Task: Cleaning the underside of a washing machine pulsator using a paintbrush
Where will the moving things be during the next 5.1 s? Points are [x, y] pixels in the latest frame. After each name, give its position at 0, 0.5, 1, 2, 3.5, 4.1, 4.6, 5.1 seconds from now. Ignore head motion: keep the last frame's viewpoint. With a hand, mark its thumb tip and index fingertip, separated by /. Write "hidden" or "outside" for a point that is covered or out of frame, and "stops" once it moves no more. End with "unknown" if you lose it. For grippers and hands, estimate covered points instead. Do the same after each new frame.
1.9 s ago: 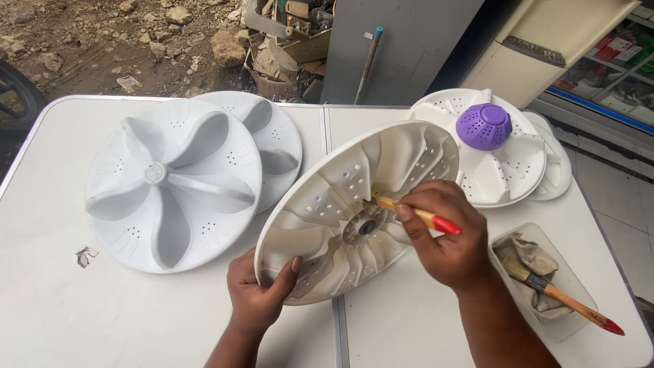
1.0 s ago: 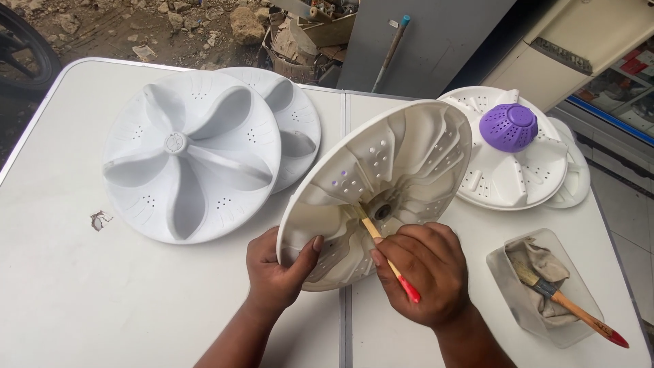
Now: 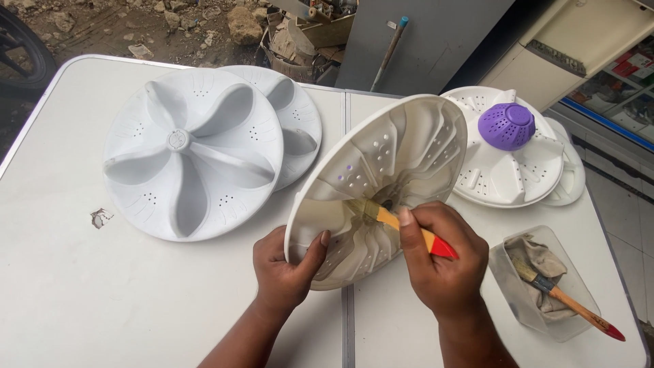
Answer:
white pulsator with beige underside and purple cap: [376, 192] [377, 194] [373, 191] [363, 182] stops
small paintbrush with pale red-tipped handle: [401, 226] [383, 245] [477, 267] [422, 233] [396, 268] [376, 254] [384, 258] [431, 253]
left hand: [323, 237]/[310, 257] [324, 239]/[314, 253] [315, 234]/[295, 259] [311, 221]/[304, 229] [309, 222]/[306, 236] [310, 224]/[307, 237] [312, 228]/[305, 244] [310, 226]/[306, 238]
right hand: [407, 214]/[408, 230] [378, 249]/[379, 249] [490, 268]/[486, 275] [434, 229]/[424, 231] [394, 277]/[392, 266] [360, 264]/[360, 253] [370, 257]/[377, 268] [432, 257]/[422, 263]

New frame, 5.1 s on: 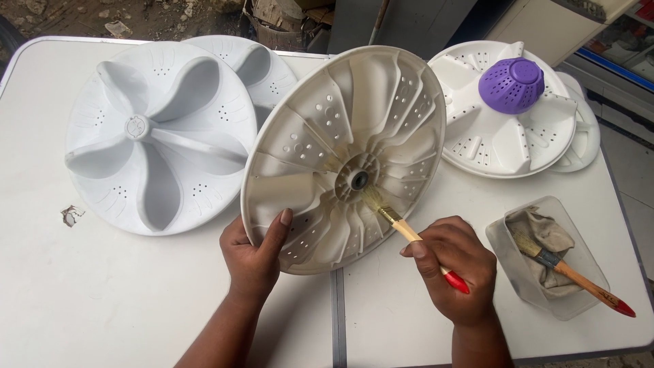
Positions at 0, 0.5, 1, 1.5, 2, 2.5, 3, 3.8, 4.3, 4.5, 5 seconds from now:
small paintbrush with pale red-tipped handle: [416, 240] [404, 230] [387, 220] [427, 222] [400, 191] [373, 200] [419, 156] [460, 238] [434, 222] [430, 227] [469, 233]
left hand: [285, 216]/[283, 228] [283, 217]/[283, 228] [284, 213]/[279, 225] [285, 220]/[278, 232] [284, 222]/[279, 231] [282, 222]/[277, 227] [288, 224]/[277, 243] [276, 214]/[275, 228] [280, 222]/[266, 249] stops
right hand: [416, 246]/[407, 251] [401, 233]/[392, 241] [381, 214]/[373, 227] [436, 201]/[424, 242] [423, 181]/[393, 207] [370, 190]/[355, 214] [443, 109]/[431, 151] [502, 243]/[474, 215] [447, 245]/[441, 225] [439, 248]/[438, 234] [473, 246]/[471, 240]

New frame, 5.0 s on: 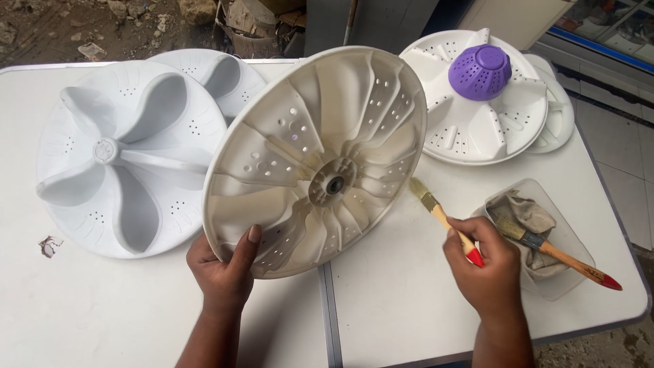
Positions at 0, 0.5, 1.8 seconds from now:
white pulsator with beige underside and purple cap: [316, 163] [316, 160] [302, 225]
small paintbrush with pale red-tipped handle: [447, 222] [396, 231] [451, 263]
left hand: [254, 231]/[243, 256] [256, 232]/[247, 256] outside
right hand: [452, 235]/[449, 229] [403, 243]/[398, 234] [458, 280]/[453, 263]

